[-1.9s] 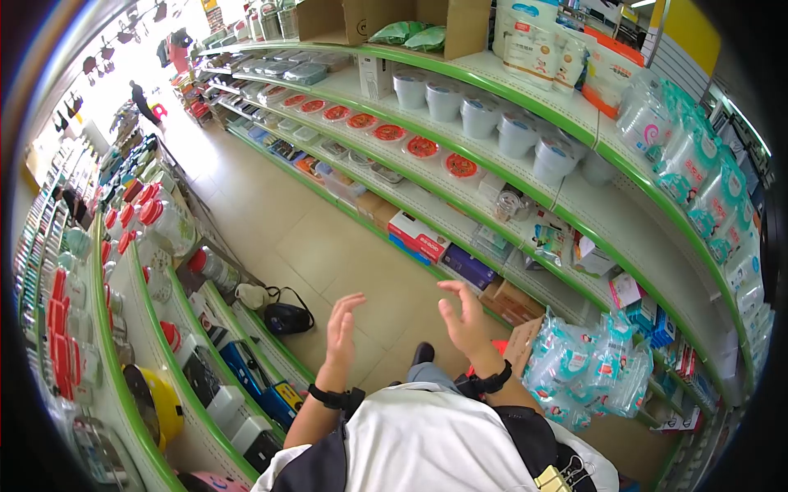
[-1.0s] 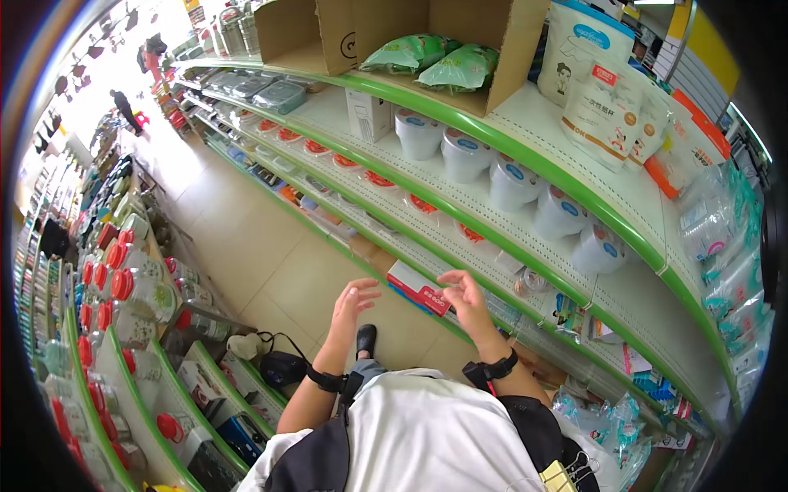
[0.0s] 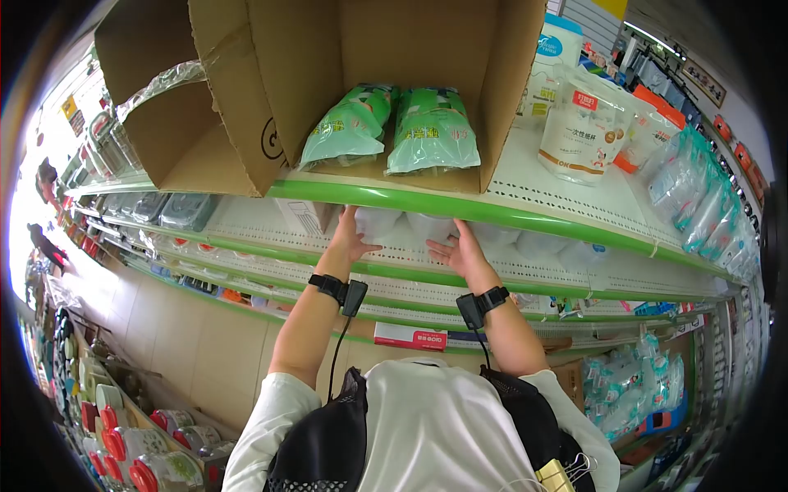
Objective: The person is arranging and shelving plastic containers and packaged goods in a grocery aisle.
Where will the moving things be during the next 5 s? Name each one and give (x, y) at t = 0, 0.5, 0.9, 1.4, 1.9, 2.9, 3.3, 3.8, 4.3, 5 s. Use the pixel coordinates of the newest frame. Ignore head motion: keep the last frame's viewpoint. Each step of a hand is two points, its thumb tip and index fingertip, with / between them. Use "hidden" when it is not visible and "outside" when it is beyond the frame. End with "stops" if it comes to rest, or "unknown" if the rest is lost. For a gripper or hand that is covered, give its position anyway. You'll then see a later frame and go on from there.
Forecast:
wrapped stack of clear plastic bowls: (376, 223) (355, 225) (376, 288) (499, 372) (607, 451) (679, 433) (694, 422) (706, 409) (714, 371) (722, 295)
wrapped stack of clear plastic bowls: (432, 226) (433, 234) (457, 303) (556, 411) outside (671, 477) (683, 463) (697, 444) (710, 402) (721, 338)
left hand: (355, 194)/(352, 204) (331, 228)/(336, 219) (346, 297)/(356, 278) (510, 400)/(517, 378) (630, 467)/(628, 460) (699, 430)/(694, 433) (713, 420)/(709, 422) (723, 400)/(718, 405) (730, 367)/(726, 369) (736, 300)/(733, 299)
right hand: (455, 209)/(450, 215) (452, 240)/(439, 233) (474, 322)/(461, 306) (582, 449)/(585, 426) outside unknown

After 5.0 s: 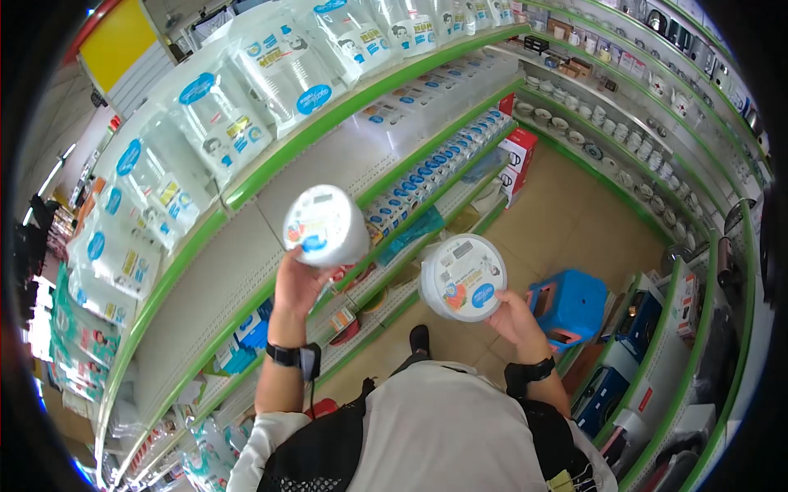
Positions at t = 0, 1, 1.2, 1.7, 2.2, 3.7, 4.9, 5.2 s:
wrapped stack of clear plastic bowls: (326, 228) (352, 153) hidden hidden hidden hidden hidden hidden
wrapped stack of clear plastic bowls: (463, 278) (408, 141) (376, 137) (356, 138) (352, 145) hidden hidden hidden
left hand: (298, 242)/(312, 232) (316, 141)/(319, 138) (322, 135)/(338, 136) (335, 135)/(326, 138) (316, 140)/(322, 144) outside unknown
right hand: (496, 288)/(479, 275) (435, 134)/(423, 133) (402, 129)/(392, 134) (390, 140)/(381, 141) (450, 163)/(445, 163) outside unknown

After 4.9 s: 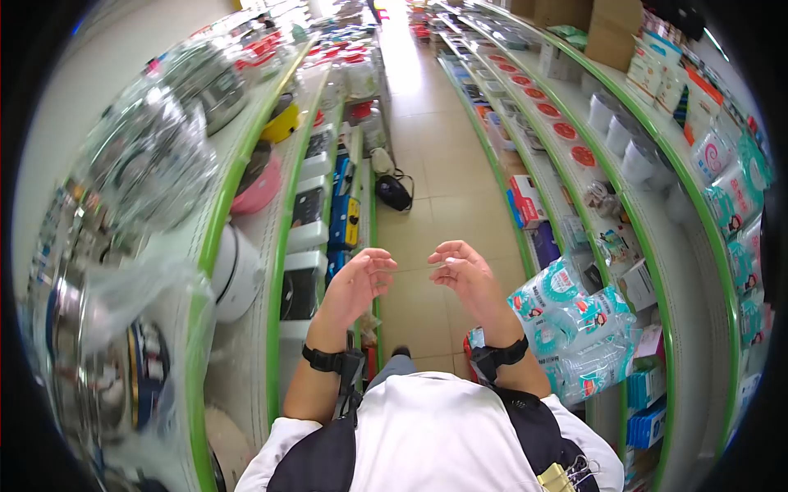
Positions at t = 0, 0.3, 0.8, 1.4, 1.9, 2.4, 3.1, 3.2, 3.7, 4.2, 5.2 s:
wrapped stack of clear plastic bowls: (603, 112) (603, 112) (603, 112) (603, 112) (603, 112) (601, 111) (513, 62) (510, 59) (495, 49) (508, 57) (488, 142)
wrapped stack of clear plastic bowls: hidden (586, 84) (586, 84) (586, 84) (586, 84) (586, 84) hidden hidden hidden (536, 58) (441, 133)
left hand: (365, 253)/(386, 254) (410, 141)/(427, 147) (402, 81)/(414, 85) (458, 56)/(466, 60) (466, 49)/(473, 53) (457, 41)/(462, 45) (501, 35)/(508, 43) (500, 33)/(507, 41) (488, 25)/(494, 32) (499, 29)/(506, 37) (497, 88)/(496, 108)
right hand: (450, 257)/(441, 247) (460, 175)/(454, 169) (461, 103)/(458, 100) (527, 80)/(524, 79) (569, 79)/(571, 93) (582, 78)/(587, 86) (543, 47)/(544, 55) (563, 55)/(564, 63) (585, 70)/(585, 73) (529, 43)/(533, 48) (427, 102)/(438, 118)

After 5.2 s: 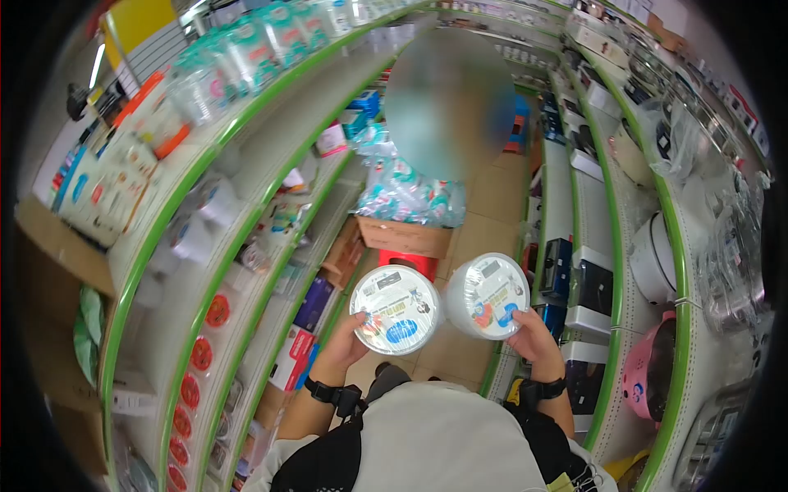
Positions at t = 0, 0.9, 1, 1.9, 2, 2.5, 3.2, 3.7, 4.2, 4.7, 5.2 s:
wrapped stack of clear plastic bowls: (395, 310) (507, 143) (507, 135) (529, 75) (529, 70) (472, 53) (411, 33) (372, 43) hidden hidden hidden
wrapped stack of clear plastic bowls: (488, 296) (561, 148) (558, 136) (562, 76) (561, 71) (511, 50) (470, 29) (453, 21) (415, 17) (400, 25) (402, 26)
left hand: (361, 309)/(383, 294) (496, 110)/(508, 119) (498, 103)/(508, 111) (523, 51)/(525, 57) (520, 47)/(524, 54) (471, 33)/(472, 39) (422, 14)/(421, 20) (375, 25)/(373, 29) (370, 19)/(371, 23) (395, 18)/(392, 23) (406, 22)/(404, 26)
right hand: (513, 308)/(498, 291) (579, 146)/(567, 147) (575, 134)/(565, 136) (568, 73)/(566, 75) (565, 68)/(561, 71) (520, 46)/(515, 49) (480, 24)/(475, 27) (460, 16)/(457, 19) (425, 10)/(420, 14) (404, 13)/(400, 20) (425, 16)/(420, 21)

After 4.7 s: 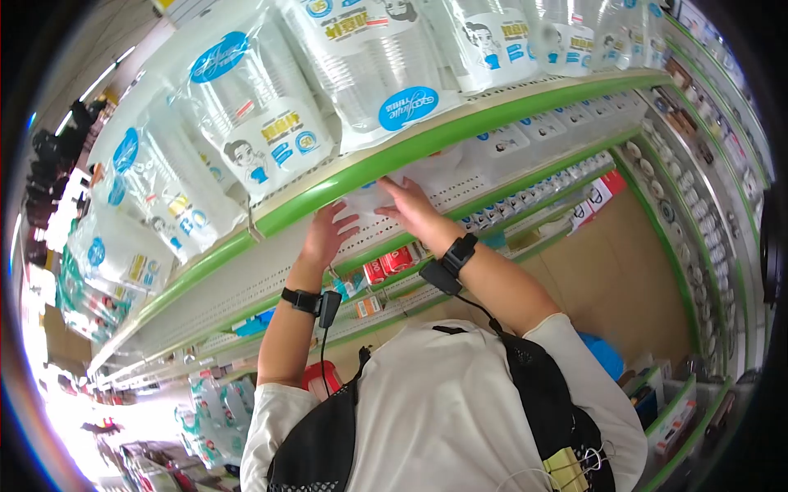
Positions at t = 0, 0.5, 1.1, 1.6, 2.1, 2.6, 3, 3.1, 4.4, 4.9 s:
left hand: (325, 196)/(340, 191) (329, 246)/(346, 235) (281, 468)/(283, 456) outside outside outside outside outside (133, 455)/(132, 452) (124, 433)/(123, 430)
right hand: (379, 173)/(386, 175) (449, 228)/(446, 212) (418, 355)/(412, 344) outside outside outside outside outside (123, 415)/(124, 413) (109, 379)/(114, 374)

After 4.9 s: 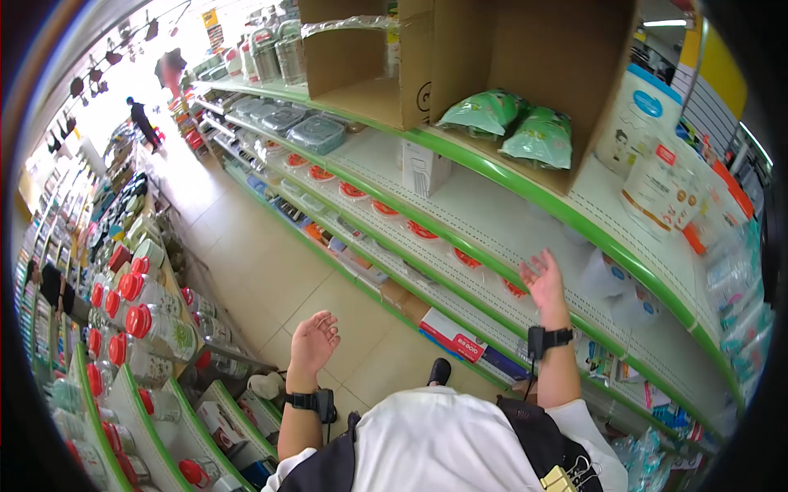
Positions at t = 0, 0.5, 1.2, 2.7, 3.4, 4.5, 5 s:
wrapped stack of clear plastic bowls: (542, 212) (530, 222) (507, 241) (586, 457) (599, 389) outside outside
wrapped stack of clear plastic bowls: (575, 234) hidden hidden (585, 216) (548, 217) outside outside
left hand: (313, 317)/(325, 313) (334, 268)/(346, 262) (344, 223)/(355, 224) (593, 198)/(586, 201) (548, 211)/(555, 201) outside outside
right hand: (545, 249)/(539, 250) (555, 203)/(550, 200) (517, 243)/(508, 240) (593, 473)/(594, 463) (610, 397)/(609, 388) outside unknown

